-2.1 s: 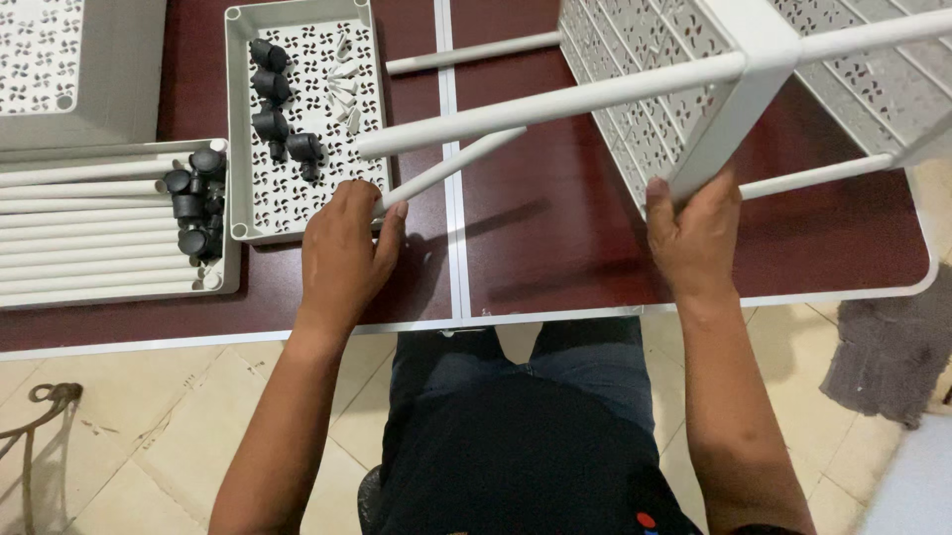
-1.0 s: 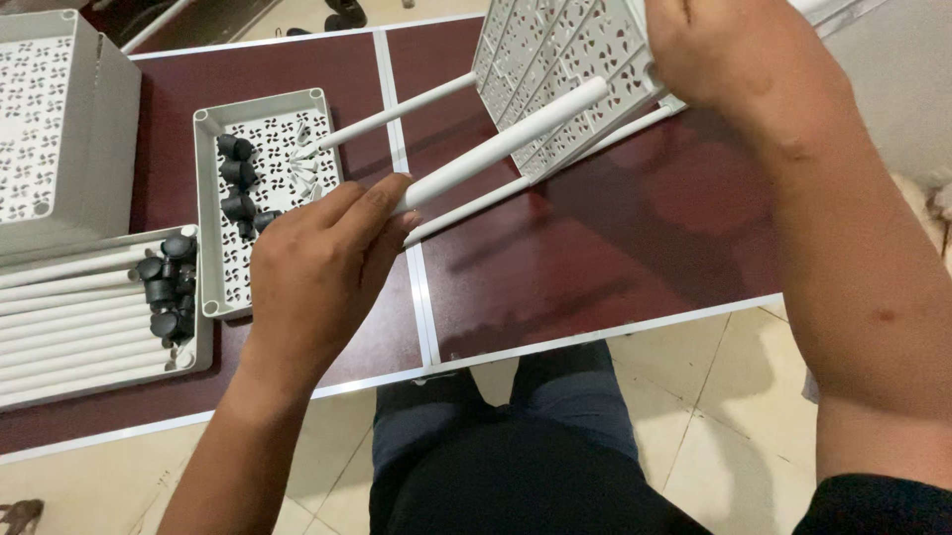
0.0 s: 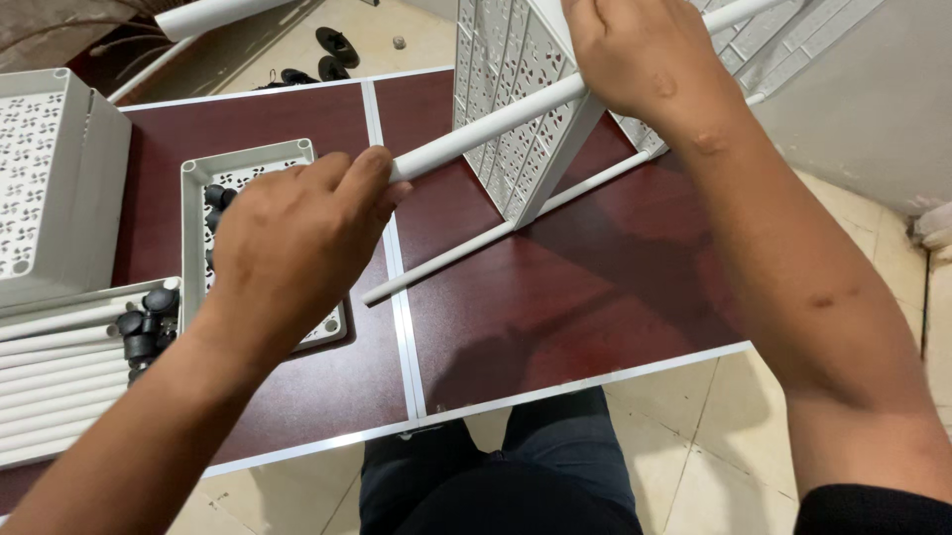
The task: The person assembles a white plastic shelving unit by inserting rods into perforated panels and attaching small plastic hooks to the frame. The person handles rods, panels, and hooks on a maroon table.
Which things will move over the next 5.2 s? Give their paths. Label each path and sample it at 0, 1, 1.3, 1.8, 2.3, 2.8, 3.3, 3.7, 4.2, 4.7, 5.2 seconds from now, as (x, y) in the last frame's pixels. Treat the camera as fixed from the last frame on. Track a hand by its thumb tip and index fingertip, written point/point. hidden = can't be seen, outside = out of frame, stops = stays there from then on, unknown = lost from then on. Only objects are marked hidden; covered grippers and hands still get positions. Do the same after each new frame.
white plastic rod: (416, 160) (394, 123) (382, 130) (373, 142) (365, 141) (367, 137) (351, 139) (359, 133) (355, 129) (352, 139) (347, 124)
white plastic shelving unit: (707, 59) (751, 79) (742, 74) (737, 81) (736, 83) (734, 85) (737, 87) (736, 88) (734, 86) (733, 100) (734, 93)
left hand: (405, 190)/(377, 172) (455, 126)/(429, 115) (482, 124)/(456, 107) (500, 127)/(449, 126) (510, 115)/(447, 137) (514, 116)/(484, 98) (526, 106)/(468, 119) (531, 106)/(477, 96) (519, 107)/(483, 97) (536, 104)/(486, 114) (513, 116)/(487, 88)
right hand: outside/(584, 9) outside/(595, 64) outside/(602, 36) (656, 53)/(665, 75) (641, 29)/(674, 78) (622, 94)/(640, 60) (604, 81)/(658, 83) (604, 77)/(655, 83) (595, 87)/(649, 78) (587, 99)/(625, 84) (603, 97)/(616, 58)

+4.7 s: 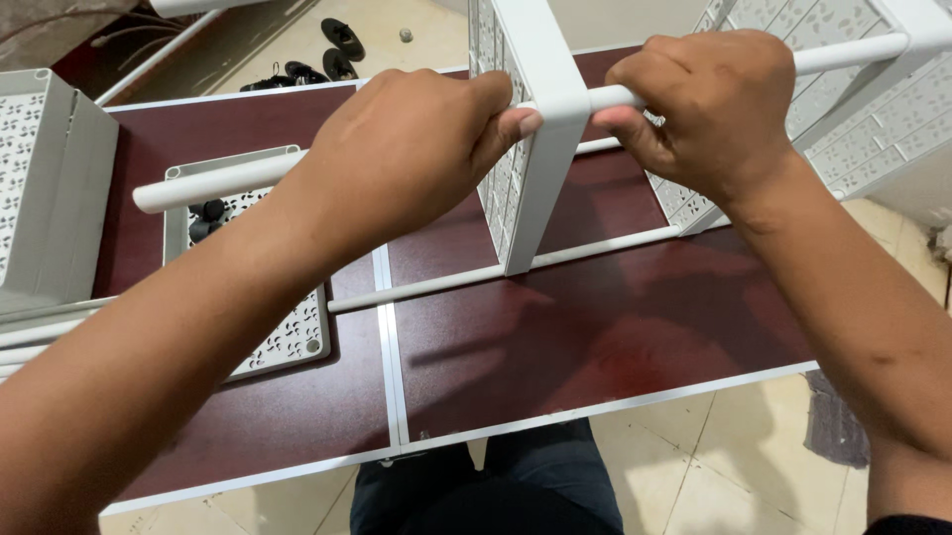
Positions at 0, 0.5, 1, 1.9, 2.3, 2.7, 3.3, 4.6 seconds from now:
white plastic rod: (341, 153) (335, 138) (331, 133) (344, 130) (335, 118) (336, 131) (360, 119) (350, 104)
white plastic shelving unit: (751, 111) (752, 105) (755, 99) (748, 102) (748, 96) (757, 95) (766, 93) (760, 83)
left hand: (537, 116)/(483, 126) (513, 128)/(485, 98) (526, 107)/(479, 100) (487, 122)/(449, 99) (493, 107)/(433, 105) (507, 104)/(445, 120) (508, 114)/(486, 82) (498, 100)/(472, 77)
right hand: (592, 110)/(633, 93) (610, 107)/(624, 66) (584, 94)/(631, 78) (600, 101)/(634, 77) (595, 88)/(656, 84) (592, 96)/(640, 81) (630, 92)/(663, 63) (616, 81)/(637, 52)

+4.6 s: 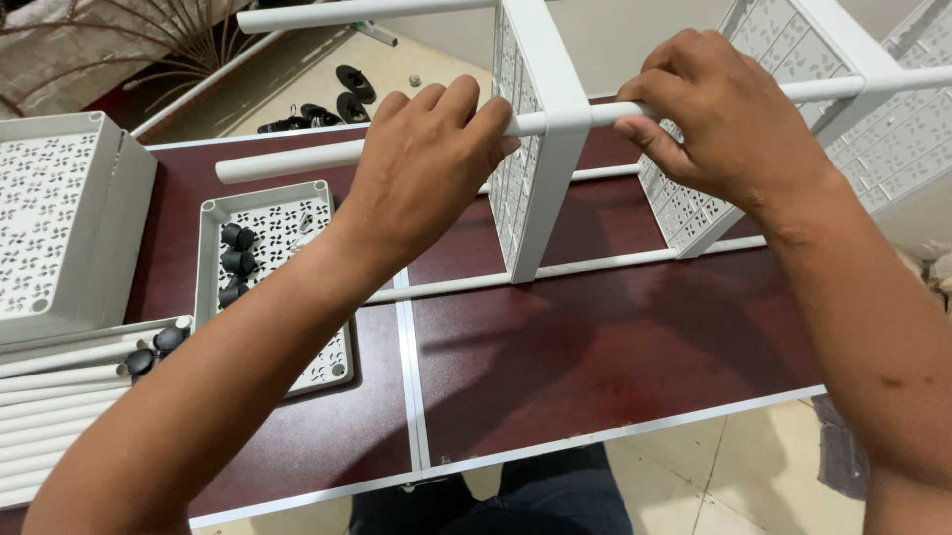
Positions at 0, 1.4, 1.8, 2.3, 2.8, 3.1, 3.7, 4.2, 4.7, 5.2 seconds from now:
left hand: (512, 145)/(490, 125) (495, 144)/(487, 118) (493, 141)/(479, 120) (507, 126)/(475, 122) (490, 133)/(475, 116) (510, 132)/(477, 125) (525, 127)/(484, 120) (521, 126)/(483, 116) (529, 123)/(482, 127) (505, 134)/(483, 110)
right hand: (615, 128)/(633, 104) (604, 131)/(614, 90) (586, 126)/(626, 118) (575, 115)/(619, 105) (594, 119)/(618, 101) (580, 120)/(620, 118) (584, 121)/(608, 107) (586, 117)/(609, 109) (572, 113)/(609, 111) (592, 122)/(618, 97)

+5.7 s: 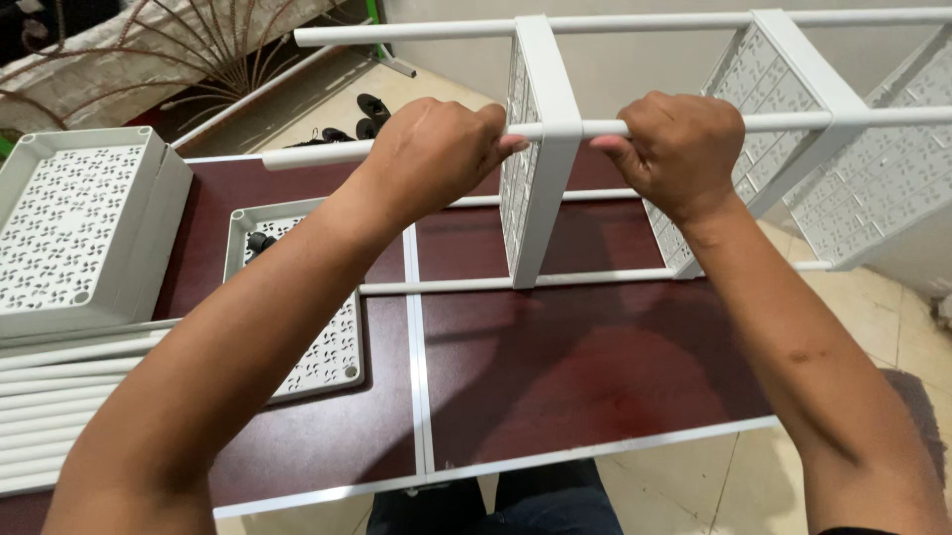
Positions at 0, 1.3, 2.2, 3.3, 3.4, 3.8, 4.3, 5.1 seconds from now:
left hand: (524, 144)/(478, 145) (533, 138)/(493, 134) (531, 137)/(493, 129) (537, 140)/(490, 146) (536, 139)/(488, 143) (532, 138)/(488, 140) (534, 128)/(487, 141) (524, 135)/(498, 124)
right hand: (584, 138)/(637, 140) (586, 134)/(623, 129) (580, 135)/(620, 132) (577, 148)/(626, 133) (579, 145)/(626, 134) (583, 129)/(614, 134) (579, 137)/(621, 130) (583, 130)/(608, 115)

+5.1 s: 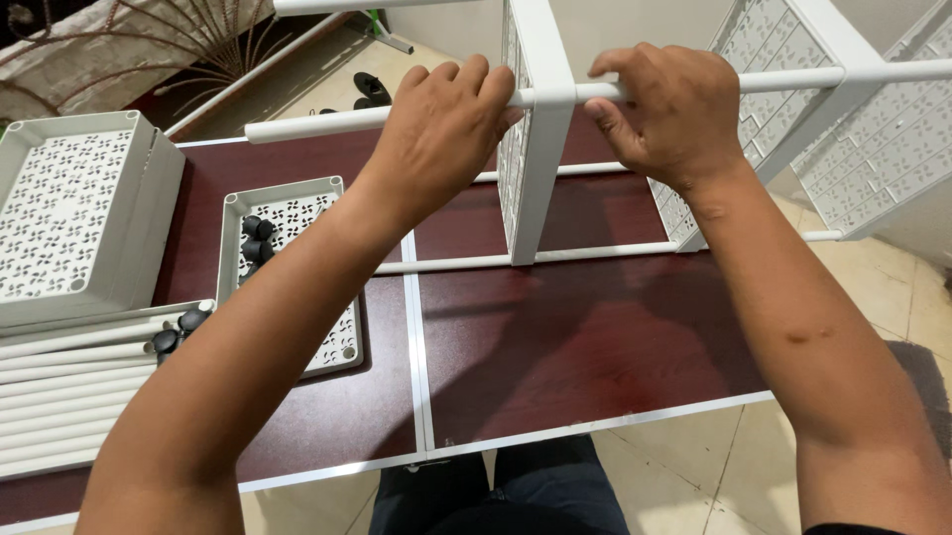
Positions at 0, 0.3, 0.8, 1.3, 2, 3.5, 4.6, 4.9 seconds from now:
left hand: (520, 109)/(492, 98) (519, 107)/(485, 99) (529, 103)/(483, 108) (510, 107)/(488, 87) (492, 110)/(449, 108) (514, 112)/(466, 106) (515, 92)/(471, 98) (517, 93)/(470, 104)

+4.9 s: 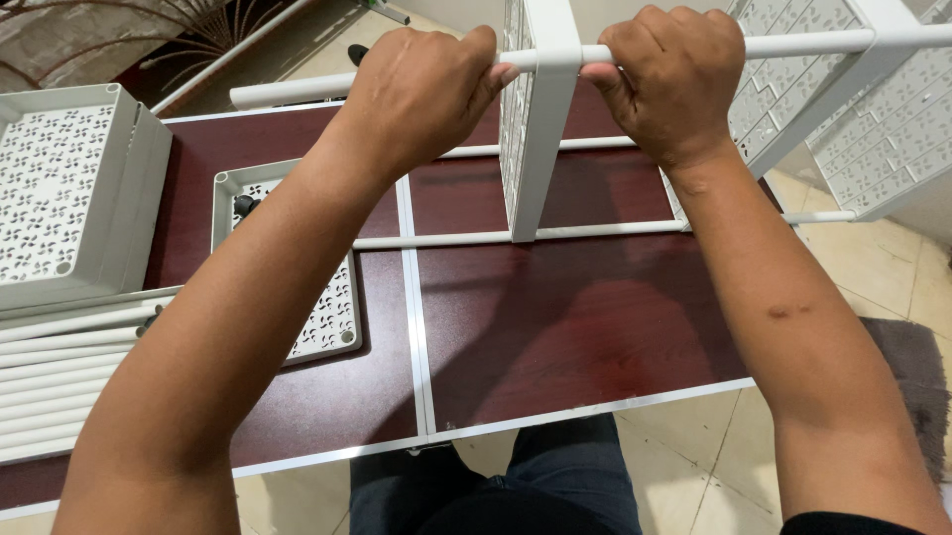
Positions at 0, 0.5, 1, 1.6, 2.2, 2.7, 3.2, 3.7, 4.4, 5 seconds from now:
left hand: (517, 66)/(467, 77) (517, 66)/(467, 75) (516, 64)/(467, 75) (520, 63)/(466, 78) (516, 67)/(462, 76) (519, 65)/(462, 79) (494, 61)/(470, 52) (494, 64)/(473, 56) (504, 63)/(474, 61) (514, 65)/(468, 69)
right hand: (588, 70)/(619, 59) (587, 68)/(616, 56) (586, 71)/(611, 58) (586, 70)/(615, 55) (586, 67)/(613, 55) (581, 71)/(613, 53) (586, 58)/(605, 37) (589, 67)/(638, 67) (593, 64)/(619, 50) (587, 65)/(624, 66)

